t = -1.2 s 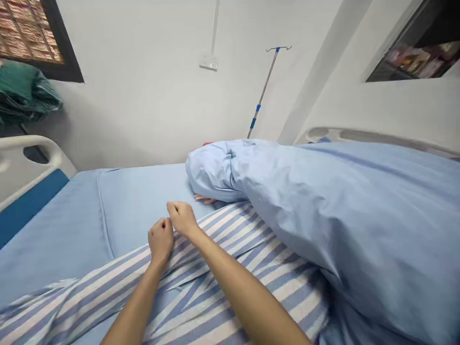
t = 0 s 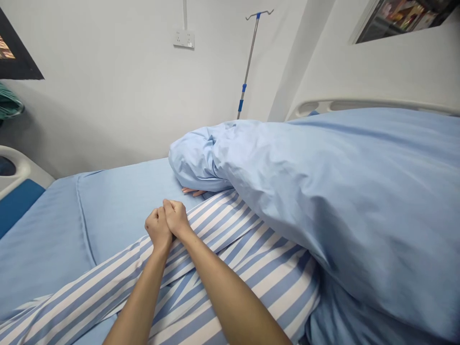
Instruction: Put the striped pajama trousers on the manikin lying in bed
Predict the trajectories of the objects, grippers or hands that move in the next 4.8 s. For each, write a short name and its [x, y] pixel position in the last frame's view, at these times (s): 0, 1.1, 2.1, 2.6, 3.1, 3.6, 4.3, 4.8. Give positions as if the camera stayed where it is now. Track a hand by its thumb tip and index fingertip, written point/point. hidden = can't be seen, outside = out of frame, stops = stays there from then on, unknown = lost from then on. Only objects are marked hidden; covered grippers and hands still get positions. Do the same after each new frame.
blue and white striped pajama trousers: [190, 276] [197, 267] [200, 276] [204, 271] [202, 272] [202, 271] [181, 290] [146, 309]
left hand: [162, 209]/[163, 221] [174, 195]/[174, 203] [179, 199]/[185, 208] [189, 181]/[190, 189] [192, 191]/[199, 197] [197, 192]/[203, 198] [22, 282]/[6, 310] [7, 301]/outside
right hand: [165, 199]/[168, 213] [178, 191]/[180, 204] [184, 188]/[188, 200] unknown

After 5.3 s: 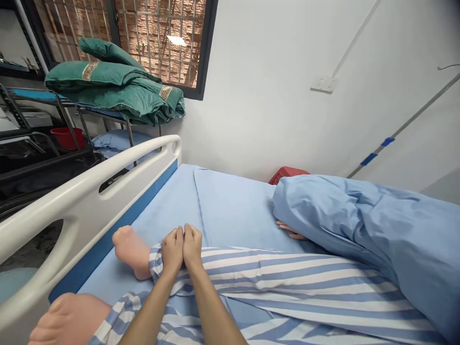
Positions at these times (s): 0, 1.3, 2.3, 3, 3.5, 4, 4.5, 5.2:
blue and white striped pajama trousers: [266, 311] [271, 308] [274, 308] [272, 308] [278, 312] [277, 309] [282, 311] [284, 314]
left hand: [182, 227]/[184, 238] [186, 228]/[186, 240] [198, 222]/[197, 233] [194, 232]/[195, 239] [196, 230]/[195, 241] [205, 223]/[204, 235] [205, 228]/[206, 238] [212, 230]/[211, 241]
right hand: [188, 219]/[188, 233] [189, 219]/[190, 234] [204, 221]/[199, 235] [202, 219]/[203, 235] [203, 227]/[196, 240] [211, 223]/[207, 236] [211, 221]/[209, 235] [221, 225]/[216, 239]

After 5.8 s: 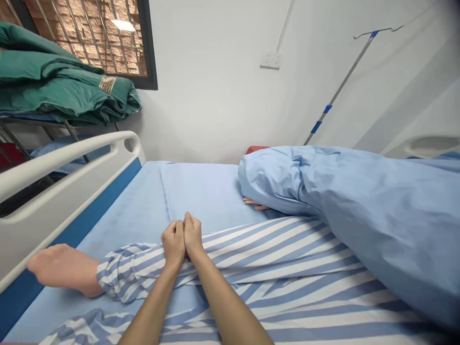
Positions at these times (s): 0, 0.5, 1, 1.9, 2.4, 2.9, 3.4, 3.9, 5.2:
blue and white striped pajama trousers: [237, 286] [235, 287] [242, 287] [243, 283] [243, 283] [254, 282] [253, 284] [255, 283] [262, 280]
left hand: [181, 221]/[180, 233] [183, 222]/[186, 234] [189, 223]/[187, 236] [199, 215]/[199, 227] [201, 216]/[202, 228] [210, 210]/[209, 221] [218, 217]/[221, 227] [216, 217]/[218, 230] [230, 216]/[232, 228]
right hand: [189, 211]/[188, 225] [185, 210]/[190, 224] [197, 215]/[198, 230] [204, 212]/[201, 224] [211, 212]/[213, 227] [220, 208]/[218, 223] [223, 208]/[224, 220] [227, 205]/[230, 220] [236, 207]/[238, 221]

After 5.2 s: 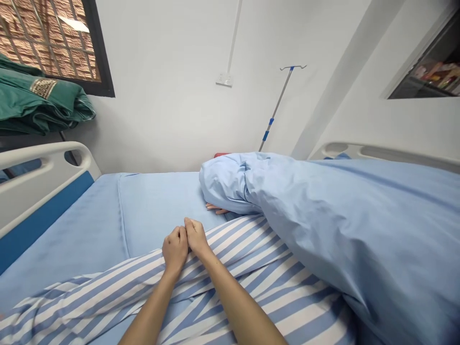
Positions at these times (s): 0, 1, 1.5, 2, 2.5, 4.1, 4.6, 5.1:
blue and white striped pajama trousers: [208, 287] [221, 287] [218, 286] [215, 283] [224, 288] [232, 289] stops
left hand: [182, 227]/[184, 239] [192, 218]/[190, 230] [200, 222]/[201, 234] [200, 223]/[200, 235] [208, 216]/[208, 226] [221, 211]/[221, 220] [228, 207]/[230, 217] [235, 212]/[237, 220]
right hand: [186, 217]/[189, 231] [203, 215]/[205, 229] [205, 214]/[207, 227] [207, 211]/[212, 224] [215, 210]/[216, 224] unknown

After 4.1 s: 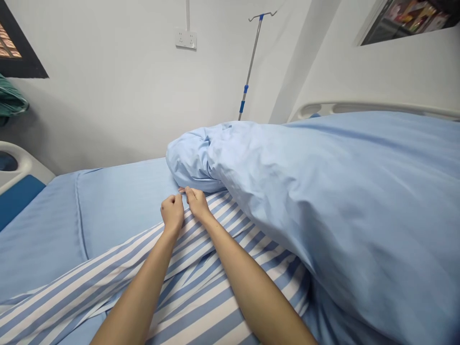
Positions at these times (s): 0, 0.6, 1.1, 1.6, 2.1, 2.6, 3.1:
blue and white striped pajama trousers: [190, 273] [191, 270] [194, 272] [199, 272] [199, 278] [166, 286] [126, 310]
left hand: [180, 196]/[180, 205] [188, 190]/[192, 200] [196, 194]/[200, 201] [201, 185]/[204, 192] [205, 189]/[208, 194] [148, 233]/[142, 251] outside

